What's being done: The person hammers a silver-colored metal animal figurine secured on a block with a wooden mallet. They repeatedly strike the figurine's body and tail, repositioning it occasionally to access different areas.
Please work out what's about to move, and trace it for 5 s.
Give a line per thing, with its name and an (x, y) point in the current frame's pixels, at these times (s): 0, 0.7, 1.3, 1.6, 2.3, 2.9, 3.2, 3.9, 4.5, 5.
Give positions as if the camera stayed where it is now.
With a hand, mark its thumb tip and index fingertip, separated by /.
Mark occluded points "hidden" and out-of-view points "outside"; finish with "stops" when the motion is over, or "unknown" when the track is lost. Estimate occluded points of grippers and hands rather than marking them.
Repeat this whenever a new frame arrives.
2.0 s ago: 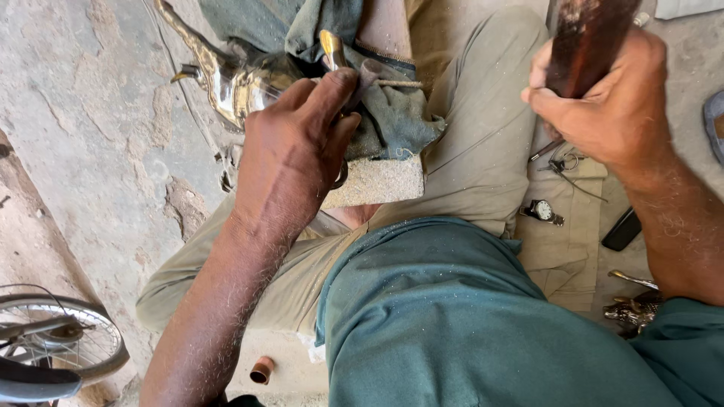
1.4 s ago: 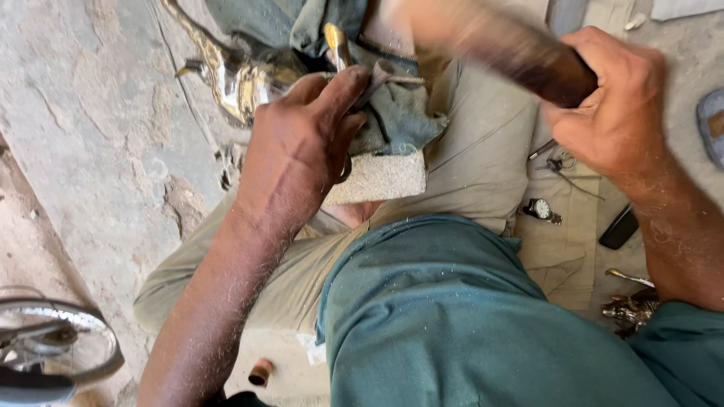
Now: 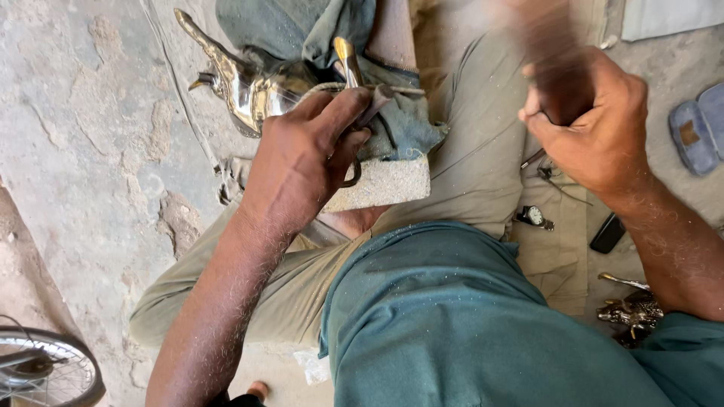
wooden mallet stick: (551, 51) (491, 98) (633, 37) (492, 86) (485, 80) (550, 50) (461, 92) (435, 91) (426, 79) (334, 104)
small metal punch: (377, 102) (380, 115) (371, 114) (359, 119) (347, 120) (335, 127) (335, 133) (320, 129) (307, 126) (297, 129)
left hand: (366, 135)/(369, 96) (367, 144)/(374, 102) (362, 144)/(366, 107) (359, 148)/(354, 118) (355, 149)/(340, 126) (352, 148)/(337, 122) (351, 149)/(335, 120) (343, 146)/(324, 131) (340, 142)/(315, 134) (327, 143)/(304, 131)
right hand: (526, 107)/(532, 81) (547, 113)/(556, 103) (552, 109)/(567, 76) (560, 110)/(568, 78) (581, 112)/(579, 63) (575, 106)/(564, 54) (576, 107)/(564, 55) (587, 101)/(544, 59) (579, 85)/(541, 41) (493, 71)/(406, 17)

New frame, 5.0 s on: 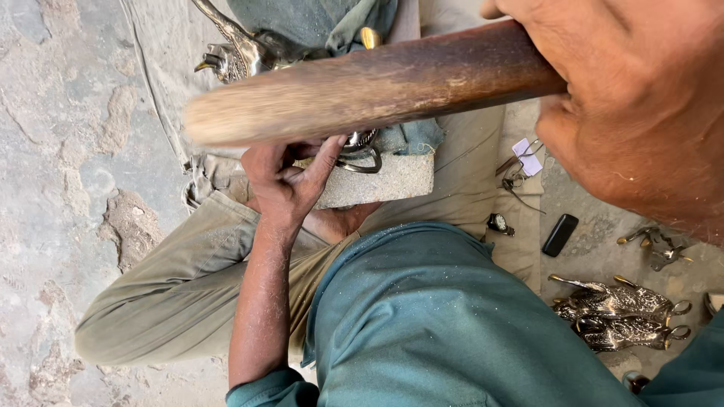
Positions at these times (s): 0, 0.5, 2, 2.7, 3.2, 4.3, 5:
wooden mallet stick: (390, 85) (393, 64) (519, 99) (331, 130) (449, 119) (541, 146) (606, 205)
small metal punch: (311, 119) (299, 121) (339, 112) (317, 136) (300, 154) (392, 135) (383, 137)
left hand: (336, 137)/(314, 123) (339, 135)/(315, 126) (353, 145)/(343, 112) (311, 148)/(298, 133) (346, 152)/(338, 125) (363, 152)/(395, 110) (360, 154)/(386, 120)
right hand: (540, 67)/(488, 7) (531, 70)/(514, 16) (474, 167)/(485, 150) (487, 144)/(503, 128) (498, 151)/(529, 126) (489, 190)/(509, 190) (517, 184)/(544, 182)

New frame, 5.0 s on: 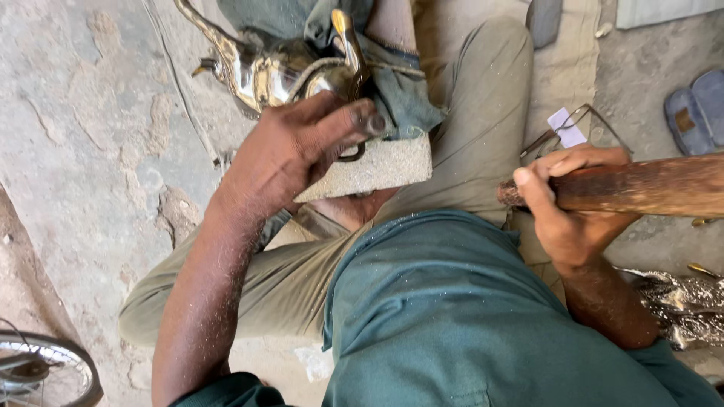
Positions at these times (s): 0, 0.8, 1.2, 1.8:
wooden mallet stick: (633, 187) (656, 158) (595, 177) outside
small metal punch: (372, 124) (366, 127) (266, 61) (356, 20)
left hand: (352, 144)/(371, 107) (337, 154)/(362, 113) (328, 84)/(296, 73) (367, 67)/outside
right hand: (526, 166)/(556, 162) (525, 154)/(557, 145) (490, 165)/(512, 153) (532, 57)/(554, 40)

